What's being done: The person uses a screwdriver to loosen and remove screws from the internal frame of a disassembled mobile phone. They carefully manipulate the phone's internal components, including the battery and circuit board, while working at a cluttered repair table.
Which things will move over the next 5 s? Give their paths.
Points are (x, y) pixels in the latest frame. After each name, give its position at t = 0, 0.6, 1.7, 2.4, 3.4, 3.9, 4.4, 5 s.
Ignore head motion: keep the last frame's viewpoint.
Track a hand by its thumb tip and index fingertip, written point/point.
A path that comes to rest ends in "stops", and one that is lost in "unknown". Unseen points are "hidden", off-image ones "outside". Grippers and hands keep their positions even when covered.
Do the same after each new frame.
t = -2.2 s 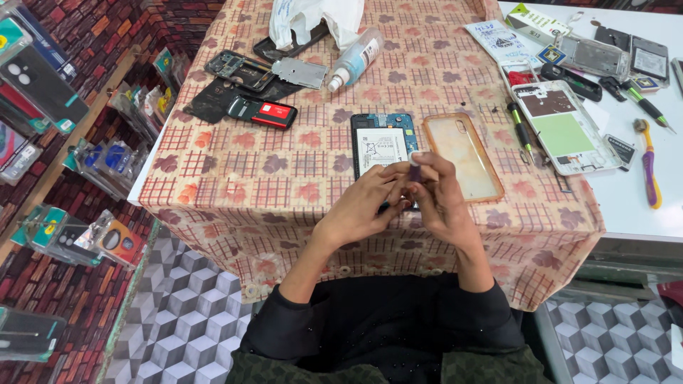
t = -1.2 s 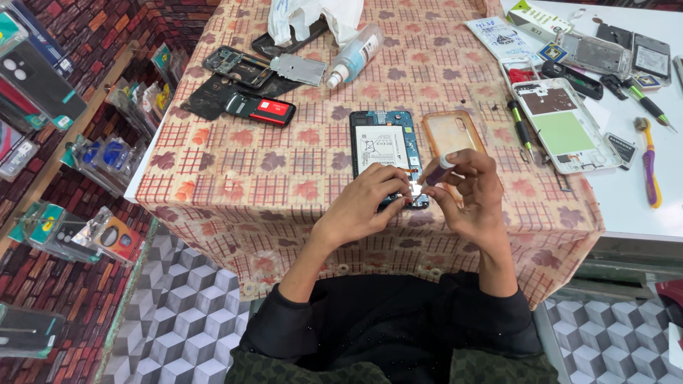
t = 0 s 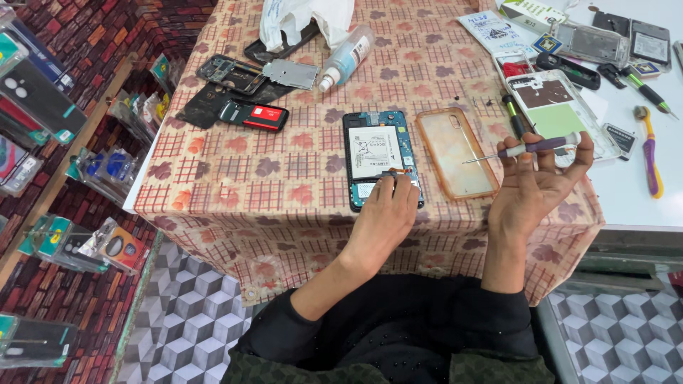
purple-handled screwdriver: (527, 148) (525, 150) hidden (505, 152) (440, 172) (422, 180) (418, 182) (415, 183)
left hand: (400, 204)/(403, 190) (399, 208)/(403, 190) (396, 209)/(403, 188) (397, 211)/(401, 197) (391, 212)/(389, 205) (389, 211)/(388, 202) (391, 210)/(390, 203) (393, 211)/(394, 201)

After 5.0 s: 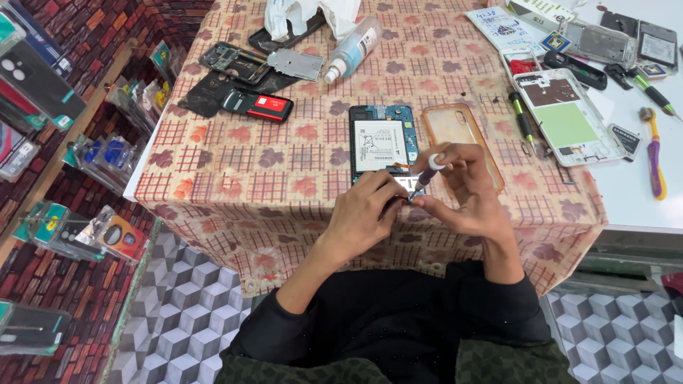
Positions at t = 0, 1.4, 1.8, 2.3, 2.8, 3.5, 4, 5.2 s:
purple-handled screwdriver: (425, 177) (519, 135) (517, 139) (511, 144) stops
right hand: (423, 194)/(444, 162) (510, 141)/(561, 119) (523, 139)/(571, 122) (518, 147)/(563, 122) (518, 146)/(562, 122) (518, 147)/(562, 124) (519, 147)/(563, 124) (519, 145)/(556, 125)

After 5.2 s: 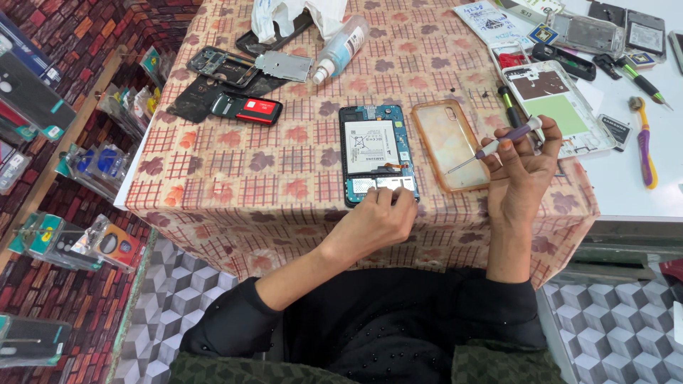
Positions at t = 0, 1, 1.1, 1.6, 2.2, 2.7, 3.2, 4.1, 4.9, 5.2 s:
purple-handled screwdriver: (497, 144) (502, 145) (508, 143) (538, 143) (532, 143) (529, 145) (519, 149) (447, 167) (441, 172) (440, 171)
left hand: (396, 205)/(391, 205) (417, 187)/(416, 184) (432, 182)/(434, 177) (455, 170)/(452, 162) (449, 174)/(451, 164) (452, 173)/(454, 168) (412, 177)/(406, 168) (401, 195)/(402, 192) stops
right hand: (503, 140)/(540, 119) (510, 140)/(548, 120) (520, 141)/(558, 123) (551, 144)/(590, 134) (546, 143)/(586, 132) (542, 144)/(585, 132) (523, 145)/(573, 133) (439, 169)/(481, 137) (431, 177)/(471, 147) (429, 176)/(468, 145)

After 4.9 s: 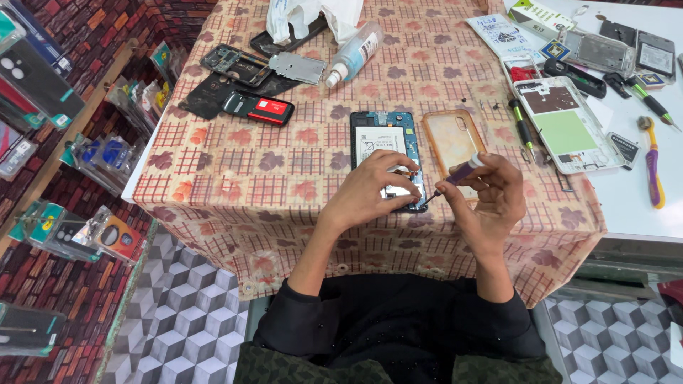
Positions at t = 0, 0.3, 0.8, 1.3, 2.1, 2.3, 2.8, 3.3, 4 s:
purple-handled screwdriver: (454, 178) (452, 177) (452, 172) (451, 175) (447, 179) (444, 178) (441, 182) (451, 182) (549, 152)
left hand: (412, 201)/(416, 197) (412, 201)/(415, 197) (412, 200)/(415, 196) (412, 200)/(415, 195) (413, 201)/(416, 198) (413, 202)/(415, 198) (412, 202)/(414, 195) (415, 206)/(418, 196) (425, 205)/(425, 192)
right hand: (443, 183)/(485, 154) (441, 181)/(482, 152) (440, 179)/(481, 147) (439, 180)/(480, 151) (438, 197)/(468, 161) (444, 188)/(468, 156) (443, 194)/(460, 164) (444, 198)/(479, 163) (540, 156)/(610, 140)

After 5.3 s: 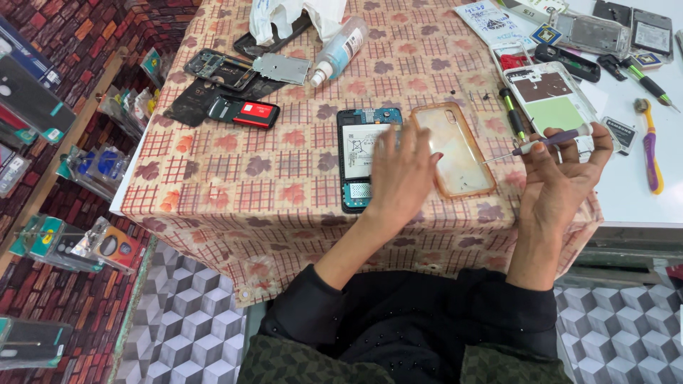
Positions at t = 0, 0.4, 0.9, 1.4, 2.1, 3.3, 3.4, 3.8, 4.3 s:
purple-handled screwdriver: (540, 144) (538, 148) (532, 145) (478, 157) (438, 150) (419, 183) (417, 178) (419, 173) (421, 168)
opened blue smartphone with white battery: (372, 158) (373, 159) (331, 163) (351, 173) stops
left hand: (440, 157)/(423, 133) (412, 168)/(382, 126) (375, 180)/(355, 136) (390, 211)/(398, 176) (387, 219)/(399, 182) (389, 215)/(400, 182) (391, 209)/(401, 185) (397, 202)/(400, 187) (404, 200)/(404, 183)
right hand: (535, 146)/(593, 128) (534, 148)/(592, 133) (526, 146)/(584, 130) (470, 165)/(521, 128) (424, 170)/(459, 125) (422, 196)/(431, 168) (416, 199)/(431, 166) (424, 186)/(435, 160) (432, 170)/(437, 142)

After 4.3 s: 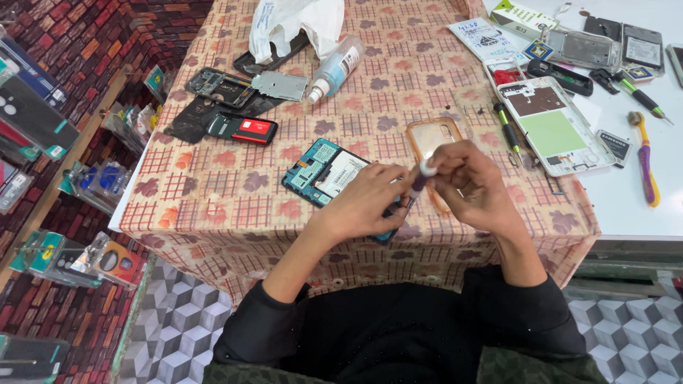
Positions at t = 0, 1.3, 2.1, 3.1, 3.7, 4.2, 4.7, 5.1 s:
purple-handled screwdriver: (418, 183) (539, 138) (437, 177) (417, 191) (412, 191) (408, 196) (473, 175) (482, 176)
left hand: (402, 215)/(403, 198) (440, 189)/(441, 178) (390, 217)/(399, 200) (388, 218)/(394, 206) (389, 219)/(394, 209) (392, 219)/(395, 207) (391, 216)/(400, 206) (392, 221)/(403, 205)
right hand: (430, 186)/(434, 158) (534, 145)/(593, 130) (425, 193)/(459, 154) (420, 206)/(431, 169) (406, 210)/(419, 174) (411, 210)/(417, 180) (465, 182)/(509, 154) (475, 183)/(521, 157)

